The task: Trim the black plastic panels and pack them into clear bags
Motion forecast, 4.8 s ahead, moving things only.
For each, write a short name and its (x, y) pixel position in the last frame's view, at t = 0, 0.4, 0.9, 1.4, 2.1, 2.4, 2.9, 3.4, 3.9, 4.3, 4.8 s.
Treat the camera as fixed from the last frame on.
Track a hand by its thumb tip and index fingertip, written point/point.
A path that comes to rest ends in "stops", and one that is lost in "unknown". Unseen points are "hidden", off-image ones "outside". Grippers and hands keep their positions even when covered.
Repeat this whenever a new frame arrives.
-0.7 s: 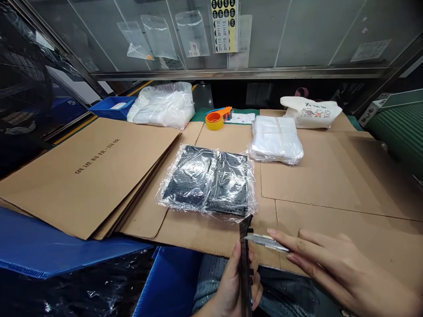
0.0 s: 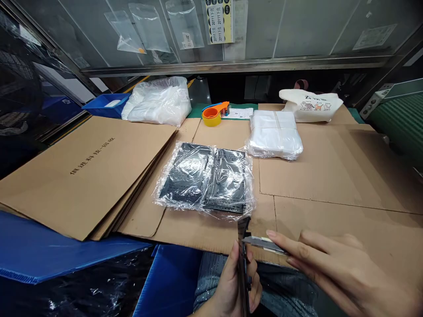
black plastic panel: (244, 267) (244, 267) (244, 267) (246, 266) (265, 225) (273, 224) (284, 221) (287, 218) (271, 225) (267, 228) (260, 220)
metal utility knife: (270, 246) (271, 241) (271, 239) (294, 256) (319, 209) (343, 219) stops
left hand: (235, 242)/(251, 261) (235, 240)/(250, 262) (235, 241)/(249, 262) (238, 235)/(253, 259) (230, 227)/(240, 230) (240, 239)/(247, 255) (223, 226)/(244, 225) (226, 217)/(243, 222) (223, 225)/(215, 201) (222, 236)/(202, 204) (233, 240)/(200, 210)
right hand: (300, 264)/(268, 234) (304, 256)/(272, 229) (304, 254)/(273, 227) (302, 257)/(280, 231) (316, 212)/(314, 200) (326, 223)/(303, 222) (333, 215)/(320, 211) (344, 213)/(324, 209) (329, 225)/(308, 221) (315, 234)/(332, 220) (295, 227)/(314, 196)

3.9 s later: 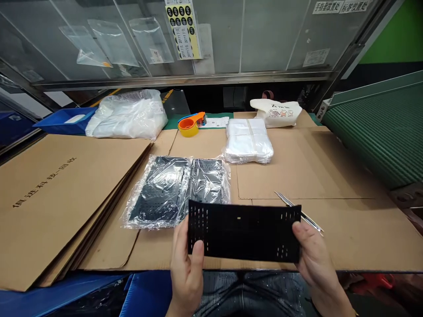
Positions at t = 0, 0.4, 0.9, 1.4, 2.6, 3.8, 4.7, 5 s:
black plastic panel: (243, 232) (235, 236) (230, 229) (285, 197) (306, 175) (281, 165) (267, 169) (274, 167)
left hand: (196, 241)/(189, 215) (191, 254)/(170, 223) (203, 256)/(165, 230) (212, 214)/(215, 188) (240, 152)/(241, 154) (243, 145)/(242, 145) (244, 127)/(242, 132) (241, 137)/(240, 134)
right hand: (292, 223)/(277, 222) (281, 234)/(287, 220) (266, 229)/(279, 198) (295, 216)/(293, 213) (308, 205)/(301, 203) (288, 194)/(283, 193) (276, 193)/(272, 203) (282, 193)/(278, 203)

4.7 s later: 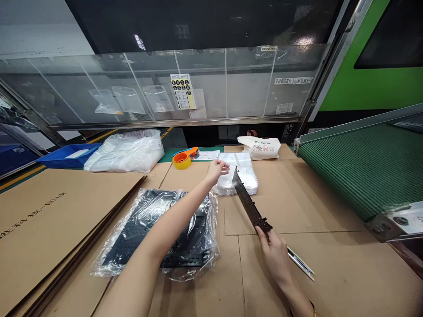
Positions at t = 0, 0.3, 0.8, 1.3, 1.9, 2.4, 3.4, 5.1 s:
black plastic panel: (251, 203) (257, 201) (253, 229) (256, 234) (246, 216) (245, 209) (242, 192) hidden
clear plastic bag: (233, 173) (232, 172) (234, 177) (231, 185) (242, 212) (244, 207) (248, 194) hidden
left hand: (230, 162)/(229, 166) (227, 171)/(226, 169) (233, 184)/(236, 189) (236, 201)/(243, 201) (265, 249)/(274, 244) (264, 275)/(261, 254) (227, 241)/(230, 215) (186, 232)/(169, 207)
right hand: (258, 229)/(258, 240) (264, 229)/(264, 239) (272, 254)/(270, 250) (265, 260)/(267, 256) (260, 258)/(259, 254) unknown

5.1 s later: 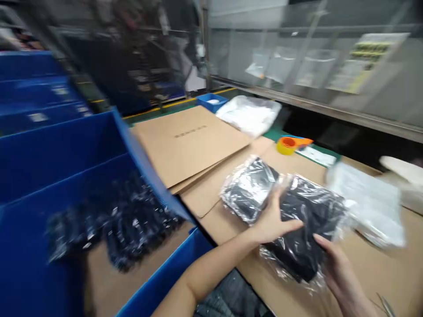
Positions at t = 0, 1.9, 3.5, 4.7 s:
stack of bagged black panels: (305, 229) (65, 268) hidden hidden
left hand: (305, 224)/(286, 185) (43, 283)/(51, 281) unknown
right hand: (313, 235)/(308, 228) (125, 278)/(126, 255) (148, 267)/(146, 275) (284, 207)/(280, 202)

